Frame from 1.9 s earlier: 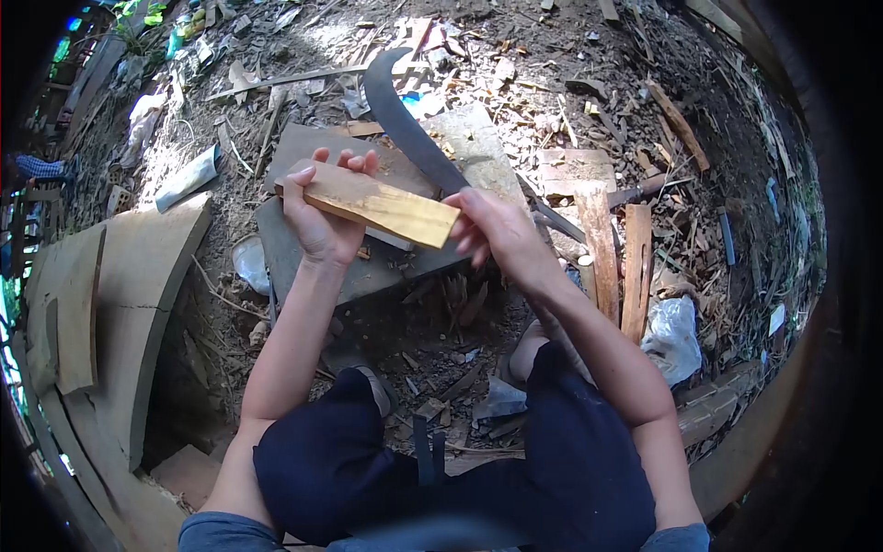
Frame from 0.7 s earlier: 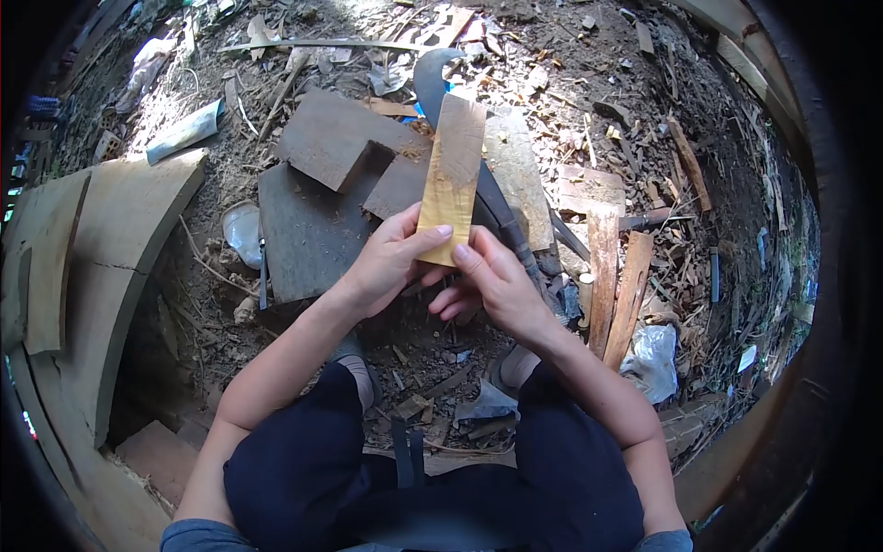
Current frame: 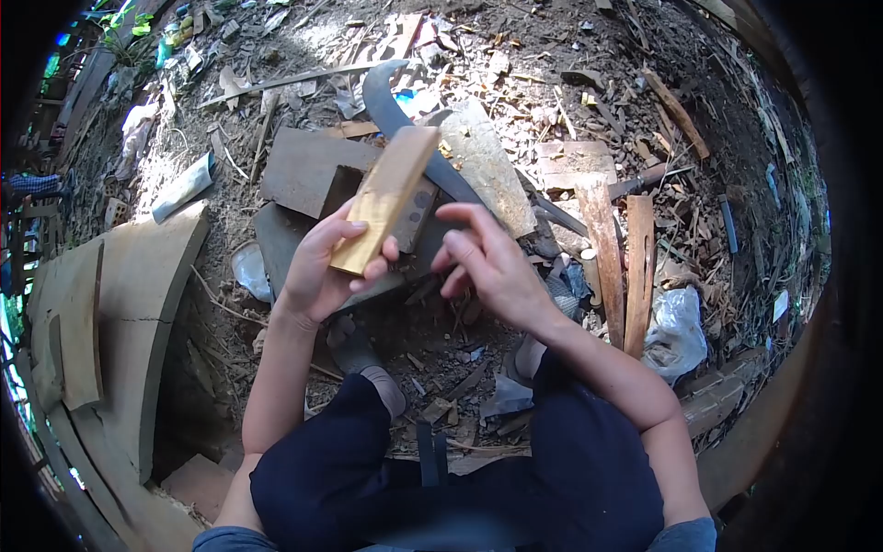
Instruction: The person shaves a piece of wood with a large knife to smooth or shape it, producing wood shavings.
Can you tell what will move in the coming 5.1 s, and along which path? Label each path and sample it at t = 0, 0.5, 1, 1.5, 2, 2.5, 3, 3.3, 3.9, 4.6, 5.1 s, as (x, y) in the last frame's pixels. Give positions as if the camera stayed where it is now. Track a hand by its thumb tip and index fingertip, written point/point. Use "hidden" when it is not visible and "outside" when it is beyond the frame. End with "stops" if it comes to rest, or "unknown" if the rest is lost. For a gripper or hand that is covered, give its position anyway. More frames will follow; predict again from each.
yellow wooden slat: (386, 200) (447, 201) (392, 219) (389, 236) (388, 245) (393, 252) (358, 239) (316, 230) (376, 231) (365, 211) (364, 193)
large hooked knife with long handle: (459, 190) (459, 190) (459, 190) (459, 190) (456, 191) (473, 188) (446, 213) (451, 214) (472, 204) (471, 212) (465, 198)
left hand: (360, 223)/(387, 191) (359, 197)/(381, 201) (309, 183)/(326, 165) (351, 189)/(366, 176) (379, 203)/(404, 199) (395, 216)/(410, 208) (336, 187)/(397, 187) (239, 210)/(316, 178) (331, 209)/(378, 197) (370, 230)/(342, 194) (384, 199)/(351, 174)
right hand: (450, 236)/(441, 223) (531, 182)/(522, 184) (450, 263)/(449, 240) (430, 299)/(413, 255) (457, 240)/(461, 200) (486, 213)/(478, 177) (472, 237)/(456, 202) (473, 239)/(456, 203) (487, 230)/(480, 188) (471, 227)/(465, 192) (475, 214)/(465, 180)

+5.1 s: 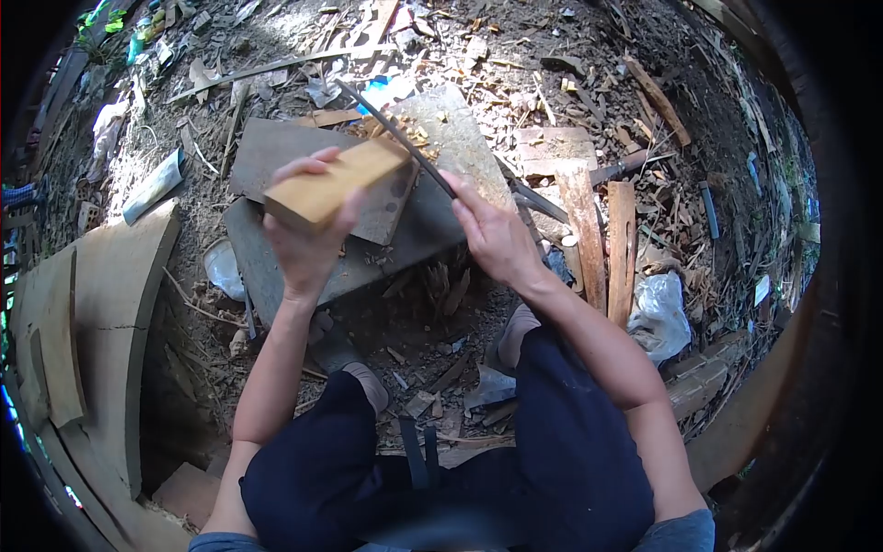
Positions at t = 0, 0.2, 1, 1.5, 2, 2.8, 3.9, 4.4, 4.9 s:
yellow wooden slat: (338, 184) (342, 172) (345, 183) (345, 179) (344, 180) (340, 175) (328, 160) (321, 176) (321, 182)
large hooked knife with long handle: (444, 186) (447, 171) (450, 185) (454, 190) (451, 188) (446, 141) (448, 181) (453, 168) (471, 184)
left hand: (359, 189)/(324, 164) (370, 175)/(331, 153) (374, 184)/(330, 164) (371, 180)/(332, 160) (372, 180)/(332, 162) (361, 175)/(322, 155) (327, 174)/(309, 134) (328, 184)/(299, 158) (313, 185)/(288, 162)
right hand: (455, 203)/(444, 168) (461, 189)/(451, 165) (453, 199)/(464, 198) (456, 205)/(470, 204) (456, 200)/(469, 199) (456, 154)/(460, 164) (447, 202)/(458, 186) (456, 200)/(461, 177) (480, 206)/(472, 174)

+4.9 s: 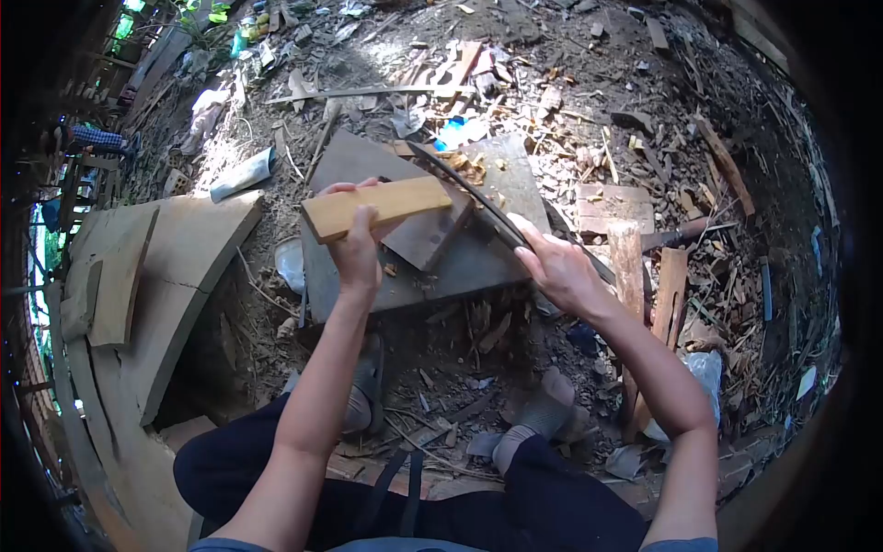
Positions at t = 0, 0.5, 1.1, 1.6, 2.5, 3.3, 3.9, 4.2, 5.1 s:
yellow wooden slat: (378, 207) (389, 216) (402, 219) (397, 216) (397, 202) (399, 210) (397, 206) (395, 205) (412, 196)
large hooked knife with long handle: (513, 230) (470, 211) (487, 220) (484, 217) (473, 213) (456, 169) (501, 210) (492, 238) (494, 222)
left hand: (370, 209)/(353, 186) (393, 217)/(365, 196) (405, 222)/(383, 196) (400, 218)/(375, 194) (355, 182)/(342, 171) (352, 202)/(342, 193) (348, 192)/(342, 182) (352, 186)/(344, 178) (380, 182)/(367, 165)
right hand: (519, 253)/(519, 222) (491, 253)/(476, 211) (495, 238)/(489, 190) (495, 239)/(486, 193) (493, 245)/(483, 200) (480, 220)/(468, 141) (496, 235)/(504, 206) (496, 251)/(511, 249) (491, 234)/(510, 229)

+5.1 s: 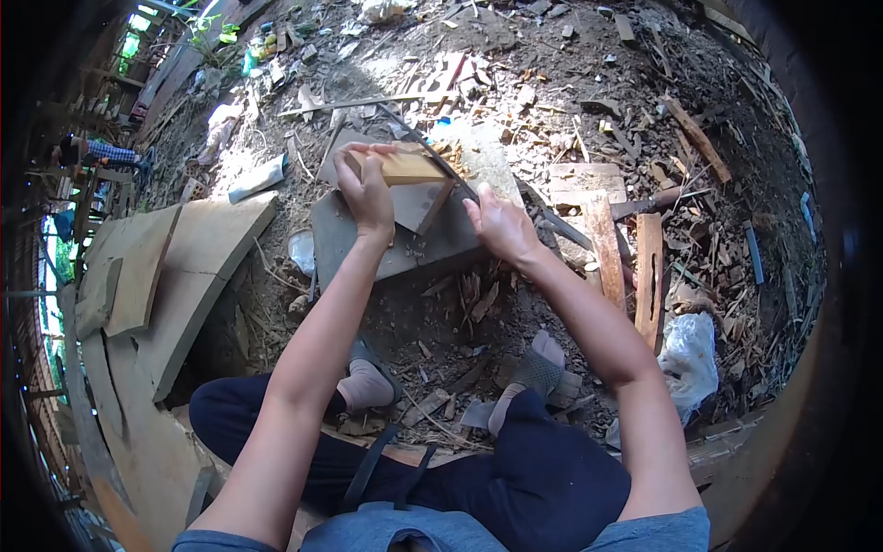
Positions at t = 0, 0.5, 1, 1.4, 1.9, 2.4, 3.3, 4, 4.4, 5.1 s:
yellow wooden slat: (397, 167) (382, 172) (377, 172) (382, 171) (381, 171) (385, 170) (387, 160) stops
large hooked knife with long handle: (469, 192) (461, 195) (463, 195) (440, 151) (456, 148) (472, 198) (455, 113) (443, 166) (440, 141) (452, 192)
left hand: (373, 157)/(363, 145) (350, 161)/(342, 152) (351, 163)/(342, 155) (353, 163)/(343, 154) (353, 162)/(342, 155) (364, 161)/(344, 149) (368, 149)/(353, 135) (368, 146)/(355, 131) (367, 152)/(353, 139) (373, 142)/(354, 133)
right hand: (466, 201)/(485, 199) (459, 201)/(476, 201) (460, 209)/(476, 199) (425, 167)/(446, 163) (438, 161)/(462, 157) (468, 207)/(486, 212) (448, 125)/(456, 125) (449, 188)/(467, 186) (428, 153)/(452, 152) (450, 203)/(466, 190)

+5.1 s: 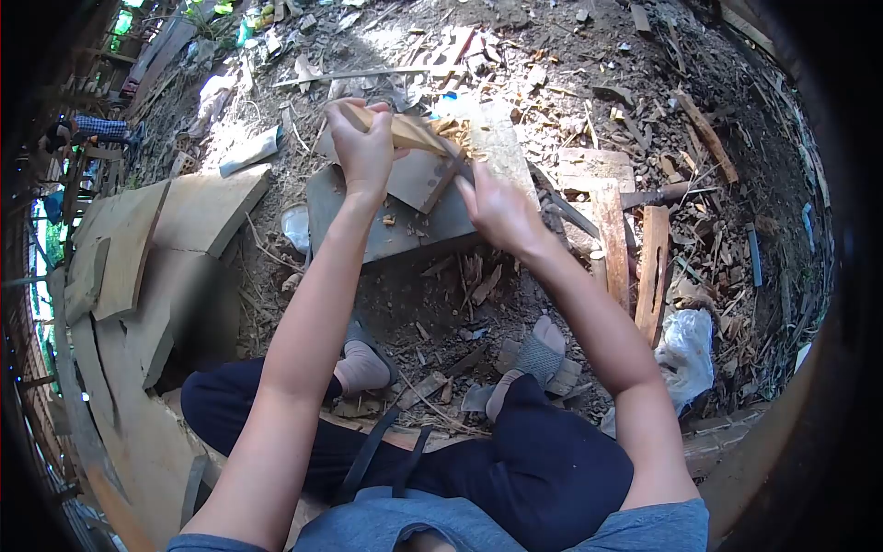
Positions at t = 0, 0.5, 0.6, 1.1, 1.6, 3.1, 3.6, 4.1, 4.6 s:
yellow wooden slat: (395, 130) (391, 141) (387, 144) (397, 134) (398, 131) (397, 137) (391, 139) (385, 152) (370, 187)
large hooked knife with long handle: (464, 171) (466, 156) (475, 188) (494, 174) (466, 123) (478, 166) (479, 176) (473, 186) (477, 171)
left hand: (381, 114)/(360, 103) (370, 129)/(351, 116) (367, 136)/(348, 125) (371, 125)/(356, 112) (376, 123)/(361, 108) (376, 123)/(360, 110) (371, 126)/(352, 115) (360, 147)/(341, 135) (311, 189)/(309, 164)
right hand: (461, 182)/(478, 169) (460, 172)/(480, 167) (477, 201)/(494, 194) (485, 181)/(501, 185) (458, 141)/(479, 138) (472, 173)/(489, 171) (475, 188)/(492, 179) (475, 196)/(490, 185) (484, 203)/(496, 180)

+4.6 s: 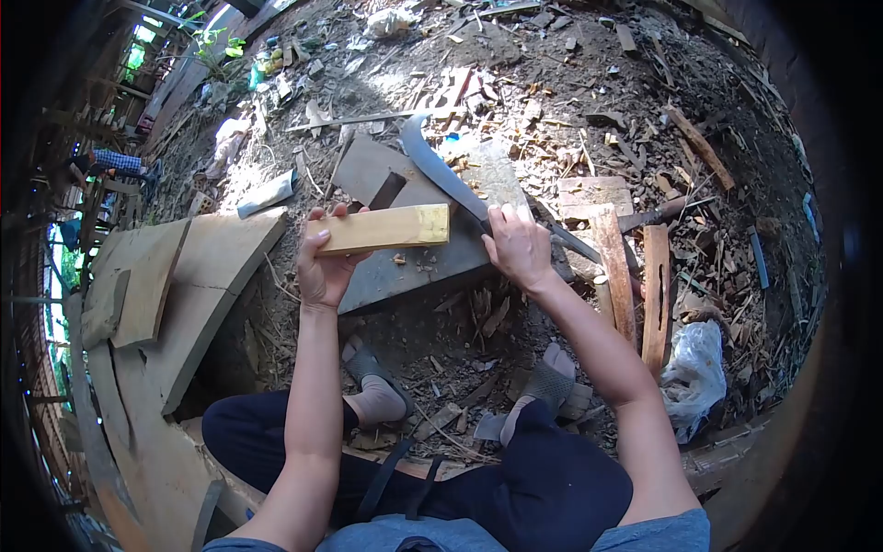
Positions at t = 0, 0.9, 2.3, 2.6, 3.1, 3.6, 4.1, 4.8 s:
yellow wooden slat: (379, 229) (434, 203) (471, 236) (469, 234) (368, 194) (397, 177) (399, 179) (412, 174)
large hooked knife with long handle: (477, 208) (456, 186) (456, 186) (456, 186) (456, 186) (497, 197) (483, 185) (503, 203)
notched brown wooden block: (390, 179) (396, 183) (407, 204) stops
left hand: (325, 232)/(323, 208) (377, 159)/(347, 146) (354, 291)/(358, 320) (353, 293)/(346, 312) (327, 183)/(310, 191) (392, 171)/(351, 158) (394, 173)/(355, 166) (407, 167)/(368, 155)
right hand: (487, 239)/(497, 216) (469, 190)/(466, 188) (496, 205)/(497, 214) (492, 201)/(492, 210) (444, 192)/(442, 170) (500, 214)/(508, 204) (473, 185)/(460, 177) (501, 230)/(508, 211)

